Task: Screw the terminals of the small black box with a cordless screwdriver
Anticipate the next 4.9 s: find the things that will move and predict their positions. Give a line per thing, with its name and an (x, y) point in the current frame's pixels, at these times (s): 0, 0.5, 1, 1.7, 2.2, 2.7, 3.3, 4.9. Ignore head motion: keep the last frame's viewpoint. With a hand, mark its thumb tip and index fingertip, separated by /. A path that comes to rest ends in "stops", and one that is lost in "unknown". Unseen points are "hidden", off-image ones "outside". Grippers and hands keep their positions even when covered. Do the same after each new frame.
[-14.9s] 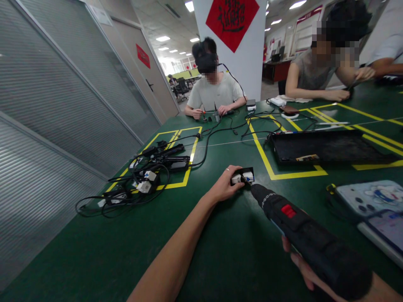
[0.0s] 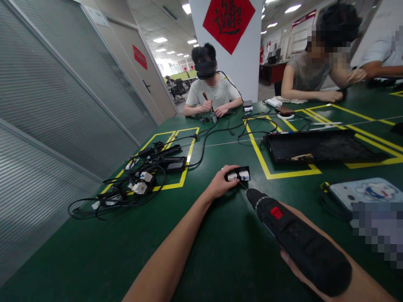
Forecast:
black and red cordless screwdriver: (299, 240) (301, 234) (302, 232) (302, 231) (303, 230) (305, 231) (310, 232) (302, 237)
right hand: (287, 235)/(277, 205) (275, 237)/(271, 204) (285, 235)/(278, 206) (285, 237)/(279, 233) (288, 236)/(281, 231) (287, 241)/(281, 233) (292, 246)/(290, 247) (278, 244)/(279, 203)

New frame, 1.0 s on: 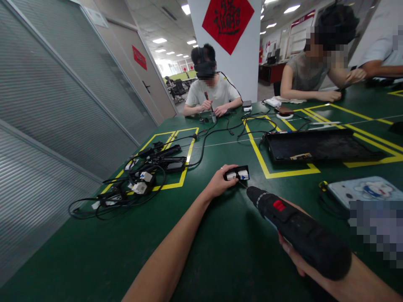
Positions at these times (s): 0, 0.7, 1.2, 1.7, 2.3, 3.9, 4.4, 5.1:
right hand: (283, 233)/(277, 205) (283, 235)/(277, 232) (286, 234)/(280, 230) (285, 239)/(279, 231) (290, 244)/(288, 245) (276, 242)/(277, 202) unknown

